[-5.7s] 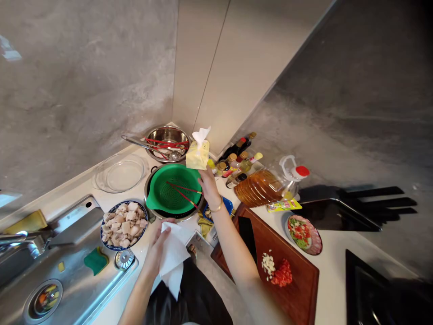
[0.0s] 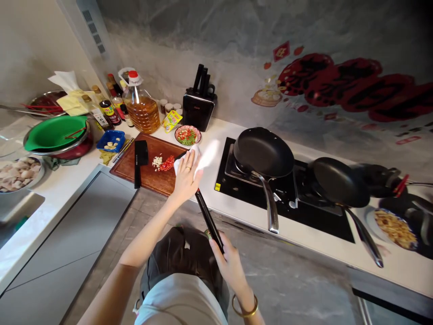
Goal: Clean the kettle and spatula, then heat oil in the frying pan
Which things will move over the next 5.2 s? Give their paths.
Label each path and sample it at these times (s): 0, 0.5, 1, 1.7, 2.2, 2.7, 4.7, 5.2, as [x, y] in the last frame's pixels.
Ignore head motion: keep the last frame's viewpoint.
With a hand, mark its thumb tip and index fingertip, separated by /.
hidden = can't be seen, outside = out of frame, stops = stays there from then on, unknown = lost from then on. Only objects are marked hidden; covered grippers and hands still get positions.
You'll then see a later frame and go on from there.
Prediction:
white paper towel: [187, 162] [179, 163] [210, 187] outside outside hidden outside outside
black spatula with red band: [200, 197] [209, 205] [210, 210] outside outside hidden outside outside
left hand: [201, 169]/[201, 162] [178, 152]/[188, 155] [198, 163]/[213, 166] outside unknown
right hand: [213, 240]/[211, 232] [224, 258]/[217, 255] [213, 247]/[213, 242] outside outside unknown

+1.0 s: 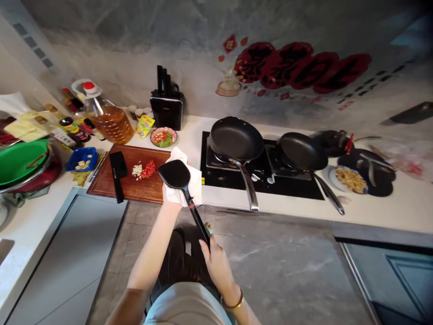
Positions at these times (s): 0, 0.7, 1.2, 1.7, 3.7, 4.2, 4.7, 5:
white paper towel: [186, 183] outside outside outside outside outside outside outside
black spatula with red band: [191, 205] [368, 301] outside outside outside outside outside outside
left hand: [169, 163]/[185, 163] outside outside outside outside outside outside outside
right hand: [202, 239]/[203, 234] outside outside outside outside outside outside outside

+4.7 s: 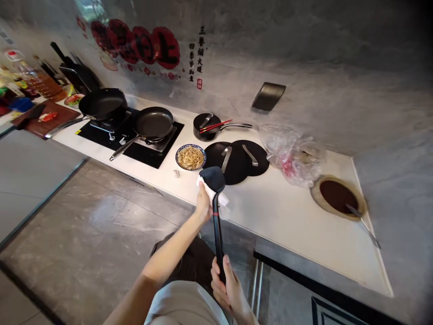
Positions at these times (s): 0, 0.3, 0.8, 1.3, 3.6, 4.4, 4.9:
white paper towel: [212, 193] [218, 194] [219, 206] [212, 198] [203, 181] stops
black spatula with red band: [216, 214] [221, 210] [222, 192] [216, 198] [108, 120] [90, 139] [57, 98]
large black frying pan with steel handle: [103, 103] [103, 103] [103, 103] [103, 103] [103, 103] [96, 92] [77, 74]
left hand: [202, 180]/[214, 184] [221, 189]/[224, 201] [228, 206]/[226, 219] [219, 194]/[221, 210] unknown
right hand: [227, 256]/[219, 272] [229, 238]/[222, 252] [222, 225]/[220, 227] [219, 231]/[218, 231] [85, 139]/[95, 151] [62, 148]/[64, 160] [25, 111]/[37, 118]

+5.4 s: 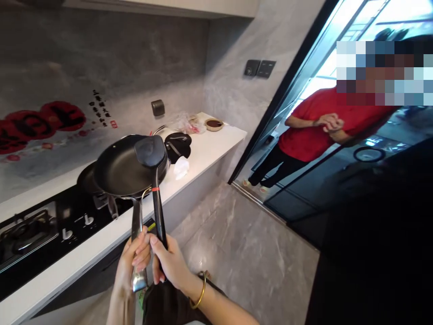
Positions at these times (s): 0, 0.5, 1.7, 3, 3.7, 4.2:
black spatula with red band: [156, 190] [232, 157] [244, 135] [240, 151] [244, 152] [242, 154]
large black frying pan with steel handle: [129, 166] [215, 142] [226, 131] [230, 132] stops
left hand: [154, 229]/[151, 239] [224, 176]/[220, 184] [248, 149]/[246, 156] [256, 148]/[251, 154] [252, 153]/[249, 155] [254, 148]/[249, 153]
right hand: [152, 233]/[144, 247] [229, 177]/[225, 187] [253, 146]/[254, 153] [258, 151]/[255, 151] [260, 149]/[258, 150] [241, 129]/[239, 127]

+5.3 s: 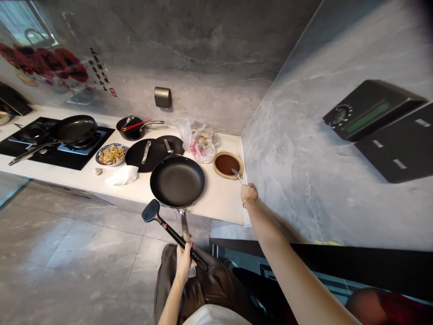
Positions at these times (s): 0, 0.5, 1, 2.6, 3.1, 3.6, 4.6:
metal spoon: [239, 177] [239, 176] [237, 171] hidden [231, 172] [231, 171] [236, 176]
right hand: [242, 191]/[244, 191] [247, 189]/[244, 190] [243, 179]/[242, 181] unknown

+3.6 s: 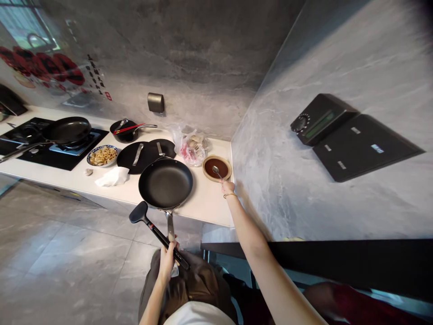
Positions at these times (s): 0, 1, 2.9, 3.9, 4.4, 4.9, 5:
metal spoon: [219, 173] [223, 179] [223, 176] [225, 179] stops
right hand: [222, 177]/[221, 180] [226, 183]/[226, 179] [228, 182]/[227, 185] [227, 187]/[227, 192] [228, 191]/[228, 194] stops

